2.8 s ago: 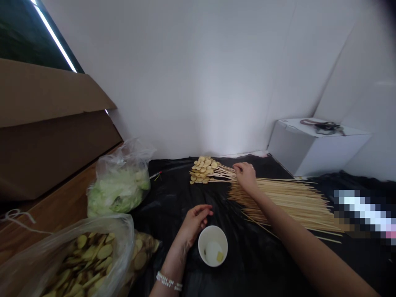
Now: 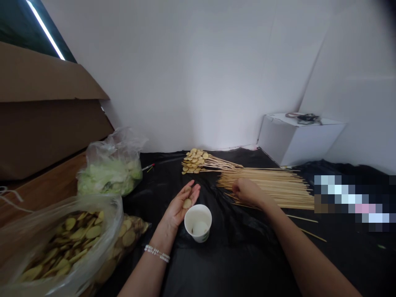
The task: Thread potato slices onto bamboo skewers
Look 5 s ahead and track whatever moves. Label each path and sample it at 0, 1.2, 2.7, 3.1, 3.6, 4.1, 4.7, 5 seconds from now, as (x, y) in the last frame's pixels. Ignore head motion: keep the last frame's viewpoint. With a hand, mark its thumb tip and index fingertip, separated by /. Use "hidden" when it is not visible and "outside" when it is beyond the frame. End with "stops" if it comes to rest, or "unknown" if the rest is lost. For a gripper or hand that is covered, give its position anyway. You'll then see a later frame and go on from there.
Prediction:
round potato slice: (188, 197) (193, 187) (194, 190) stops
left hand: (191, 191)/(192, 181) (195, 190)/(193, 186) (196, 191)/(195, 188) (198, 192)/(196, 190) (201, 193)/(198, 193) stops
right hand: (240, 193)/(236, 196) (214, 193)/(207, 188) (210, 197)/(204, 191) (210, 197)/(205, 193) (209, 200)/(208, 201) (209, 196)/(207, 196) (211, 197)/(210, 199) (212, 200)/(210, 200)

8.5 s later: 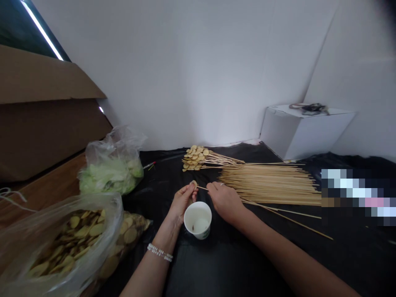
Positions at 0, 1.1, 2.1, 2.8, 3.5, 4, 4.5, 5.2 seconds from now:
left hand: (197, 184)/(196, 186) (196, 185)/(195, 187) (200, 187)/(199, 190) (197, 184)/(196, 187) (201, 187)/(201, 189) (203, 188)/(202, 190) stops

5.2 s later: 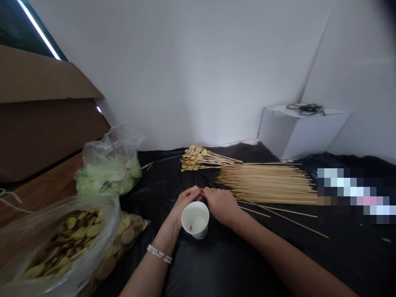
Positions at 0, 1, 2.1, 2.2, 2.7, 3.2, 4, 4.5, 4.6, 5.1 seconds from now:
bamboo skewer: (231, 203) (228, 198) stops
round potato slice: (195, 189) (193, 183) (191, 183) (191, 184) (191, 184) (191, 184) (194, 181) (193, 182) (193, 183) (193, 186)
round potato slice: hidden (183, 199) (185, 200) (184, 200) (186, 197) (184, 196) (186, 186) (187, 182) (184, 182) (182, 181)
left hand: (202, 190)/(202, 192) (182, 185)/(187, 178) (188, 184)/(190, 179) (185, 185)/(189, 178) (191, 197)/(187, 177) (186, 199)/(187, 179) (190, 185)/(188, 184) (189, 185)/(187, 182) (187, 184)/(186, 182) (185, 183)/(184, 181)

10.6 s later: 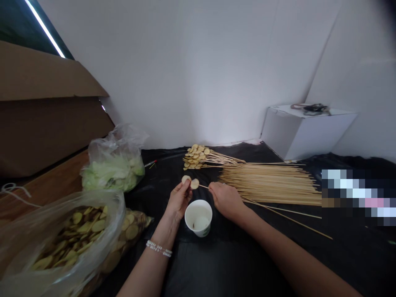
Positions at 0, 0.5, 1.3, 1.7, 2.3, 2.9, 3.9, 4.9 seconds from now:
bamboo skewer: (228, 195) (229, 195) (228, 197) (230, 199) (225, 194) (224, 194) (222, 199) (218, 198)
round potato slice: (194, 184) (196, 184) (196, 185) (199, 186) (195, 184) (195, 183) (194, 184) (202, 188)
left hand: (191, 181)/(190, 181) (192, 181)/(192, 182) (193, 182)/(192, 181) (196, 182)/(196, 182) (192, 181)/(191, 181) (191, 180)/(191, 180) (193, 181)/(194, 183) (203, 186)/(203, 187)

